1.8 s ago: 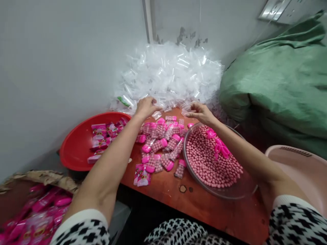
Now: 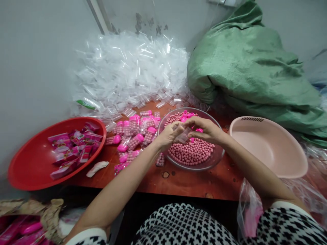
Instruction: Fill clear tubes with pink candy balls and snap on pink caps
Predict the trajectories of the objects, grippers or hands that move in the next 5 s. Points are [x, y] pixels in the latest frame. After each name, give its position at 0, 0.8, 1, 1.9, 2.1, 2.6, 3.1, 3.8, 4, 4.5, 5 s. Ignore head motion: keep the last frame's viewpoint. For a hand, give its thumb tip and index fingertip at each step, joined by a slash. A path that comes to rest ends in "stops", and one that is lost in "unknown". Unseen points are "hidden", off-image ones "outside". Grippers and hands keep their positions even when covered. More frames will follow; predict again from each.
bunch of clear plastic tubes: [181, 133] [149, 126] [143, 123] [186, 142] [193, 139] [177, 141] [180, 132] [184, 137] [188, 138] [185, 139] [184, 139]
left hand: [187, 126]/[187, 127] [158, 126]/[150, 115] [152, 123]/[143, 113] [174, 132]/[186, 118] [180, 128]/[192, 116] [169, 125]/[175, 119] [175, 130]/[175, 127] [185, 136]/[183, 132] [188, 135]/[185, 130] [188, 134]/[186, 130] [190, 135]/[190, 132]
right hand: [186, 135]/[181, 130] [154, 107]/[156, 106] [158, 109]/[159, 107] [190, 154]/[178, 124] [191, 152]/[183, 127] [184, 148]/[181, 143] [181, 141]/[181, 127] [189, 135]/[183, 129] [190, 135]/[189, 134] [198, 140]/[198, 141] [193, 133]/[192, 131]

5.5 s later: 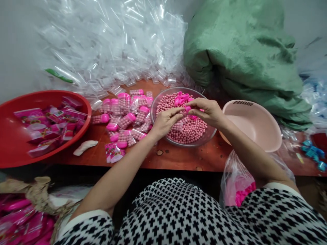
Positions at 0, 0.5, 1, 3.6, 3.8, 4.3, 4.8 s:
bunch of clear plastic tubes: [178, 120] [178, 122] [176, 121] [186, 120] [186, 115] [183, 115] [184, 119]
pink flip cap: [187, 110] [181, 113] [179, 108] hidden hidden hidden hidden
left hand: [184, 114]/[185, 110] [181, 117]/[184, 114] [180, 112]/[179, 104] [188, 127]/[188, 118] [190, 119]/[190, 113] [188, 117]/[187, 112] [185, 124]/[188, 119]
right hand: [187, 112]/[186, 109] [181, 116]/[180, 116] [178, 110]/[176, 110] [188, 122]/[185, 119] [198, 107]/[196, 105] [195, 117]/[194, 114] [192, 114]/[189, 112]

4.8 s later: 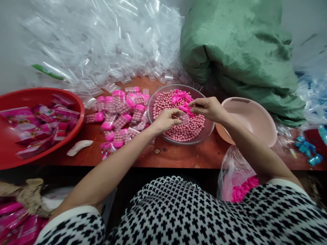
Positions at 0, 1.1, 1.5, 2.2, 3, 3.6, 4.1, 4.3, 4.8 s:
bunch of clear plastic tubes: [181, 117] [182, 115] [178, 110] [177, 110] [180, 114] [181, 114] [179, 111] [181, 115] [179, 121]
pink flip cap: hidden hidden hidden hidden hidden [191, 127] [192, 114] [192, 108] [185, 116]
left hand: [183, 122]/[186, 117] [186, 112]/[183, 110] [183, 112]/[181, 105] [182, 111]/[181, 106] [181, 115]/[183, 108] [185, 112]/[183, 108] [183, 112]/[183, 107] [183, 114]/[185, 109] [184, 119]/[188, 114]
right hand: [190, 112]/[186, 109] [193, 112]/[192, 110] [195, 109]/[192, 106] [189, 117]/[190, 116] [188, 111]/[185, 110] [194, 125]/[191, 124] unknown

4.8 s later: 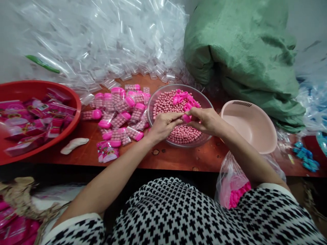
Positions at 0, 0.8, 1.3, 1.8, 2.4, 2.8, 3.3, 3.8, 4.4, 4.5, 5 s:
bunch of clear plastic tubes: [180, 122] [181, 120] [178, 123] [183, 123] [189, 122] [181, 114] [179, 114] [182, 120] [177, 117] [179, 116] [179, 120]
pink flip cap: [186, 118] [188, 111] [183, 115] hidden hidden hidden hidden hidden hidden hidden hidden
left hand: [185, 121]/[189, 116] [184, 116]/[186, 110] [181, 117]/[185, 113] unknown
right hand: [187, 122]/[189, 121] [196, 113]/[191, 111] [181, 109]/[179, 114] [190, 119]/[189, 116] [193, 123]/[196, 123] [187, 109]/[187, 109] [187, 111]/[188, 108] [186, 119]/[188, 117] [194, 120]/[188, 106] [198, 116]/[191, 107] [180, 107]/[178, 114]

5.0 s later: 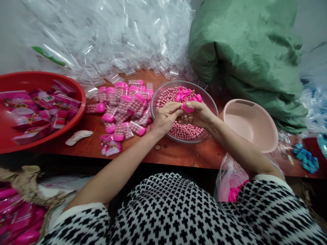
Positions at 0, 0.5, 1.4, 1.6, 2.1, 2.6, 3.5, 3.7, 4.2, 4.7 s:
bunch of clear plastic tubes: [182, 116] [183, 114] [184, 111] [182, 110] [181, 108] [181, 108] [183, 110] [185, 112] [184, 120] [183, 112]
pink flip cap: [188, 108] [169, 104] [139, 99] stops
pink flip cap: hidden hidden hidden hidden [192, 108] [189, 111] [193, 110] [191, 106] [189, 115] [190, 105]
right hand: [184, 103]/[181, 109] [179, 119]/[178, 111] [199, 103]/[198, 104] [196, 102]/[195, 101] [191, 104]/[196, 105] [191, 114]/[189, 110] [193, 111]/[192, 105] [191, 114]/[192, 103] [190, 120]/[190, 119] [196, 116]/[193, 103]

